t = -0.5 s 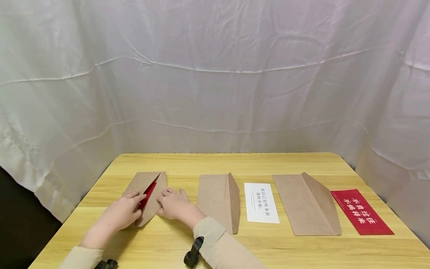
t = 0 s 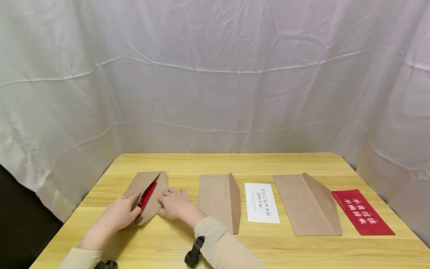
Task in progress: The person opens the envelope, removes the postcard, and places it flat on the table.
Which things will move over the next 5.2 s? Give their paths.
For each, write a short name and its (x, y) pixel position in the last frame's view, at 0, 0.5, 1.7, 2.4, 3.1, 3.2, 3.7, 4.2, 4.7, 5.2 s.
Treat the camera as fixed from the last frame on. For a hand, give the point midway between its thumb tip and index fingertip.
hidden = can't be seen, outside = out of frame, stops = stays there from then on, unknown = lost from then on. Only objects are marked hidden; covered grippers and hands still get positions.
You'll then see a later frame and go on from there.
red postcard with four large white characters: (148, 194) (148, 194) (149, 198) (150, 197) (153, 198) (153, 198) (156, 199) stops

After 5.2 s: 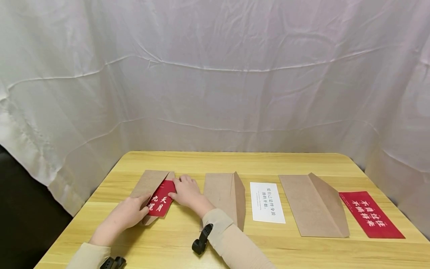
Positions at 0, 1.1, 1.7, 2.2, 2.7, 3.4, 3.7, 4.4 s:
red postcard with four large white characters: (162, 198) (164, 197) (169, 194) (175, 194) (180, 196) (181, 200) stops
right hand: (172, 185) (178, 182) (183, 178) (187, 177) (191, 180) (190, 184) (191, 185) (190, 179)

